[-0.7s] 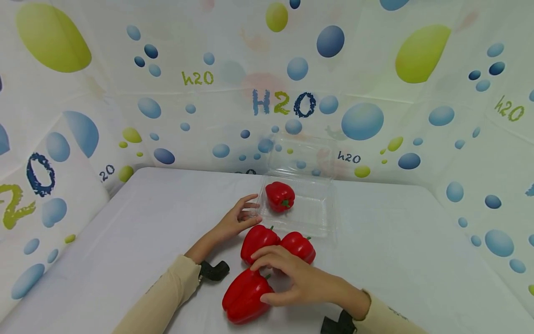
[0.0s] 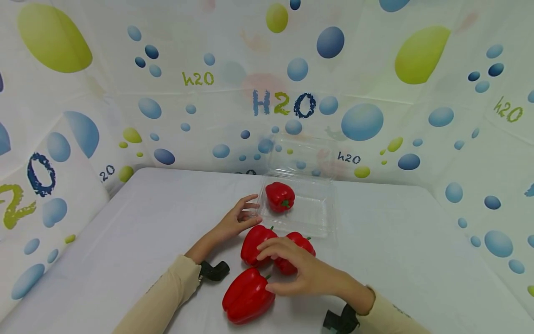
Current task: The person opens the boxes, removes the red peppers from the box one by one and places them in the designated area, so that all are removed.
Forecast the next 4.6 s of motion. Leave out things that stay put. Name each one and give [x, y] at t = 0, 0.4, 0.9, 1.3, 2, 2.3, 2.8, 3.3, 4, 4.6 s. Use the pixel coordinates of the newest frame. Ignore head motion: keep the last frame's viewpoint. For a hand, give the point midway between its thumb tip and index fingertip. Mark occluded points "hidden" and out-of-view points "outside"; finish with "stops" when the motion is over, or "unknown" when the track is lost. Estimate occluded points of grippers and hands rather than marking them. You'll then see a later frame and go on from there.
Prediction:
right hand: [257, 275] [260, 267] [269, 254] [274, 245] [282, 228] [288, 222] [294, 216] [293, 212] [290, 205] [287, 199]

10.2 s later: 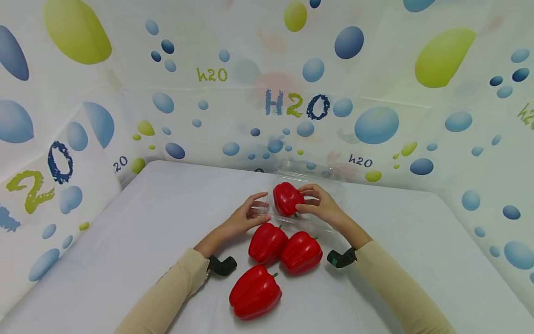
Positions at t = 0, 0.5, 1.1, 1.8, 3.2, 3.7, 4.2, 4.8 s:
red bell pepper: [289, 199] [291, 199] [295, 198] [298, 198] [304, 203] [306, 206] [306, 211] [306, 217]
right hand: [291, 198] [295, 198] [299, 198] [303, 198] [312, 203] [314, 207] [316, 211] [316, 215]

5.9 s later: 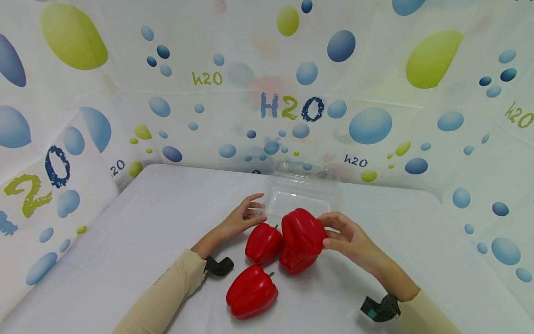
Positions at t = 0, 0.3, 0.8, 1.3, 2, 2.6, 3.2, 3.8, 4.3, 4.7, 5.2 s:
red bell pepper: [304, 233] [305, 237] [304, 247] [305, 259] [304, 278] [302, 289] [303, 294] stops
right hand: [315, 229] [316, 233] [314, 240] [314, 251] [313, 265] [310, 274] [309, 279] [310, 280] [311, 280] [313, 279] [315, 277]

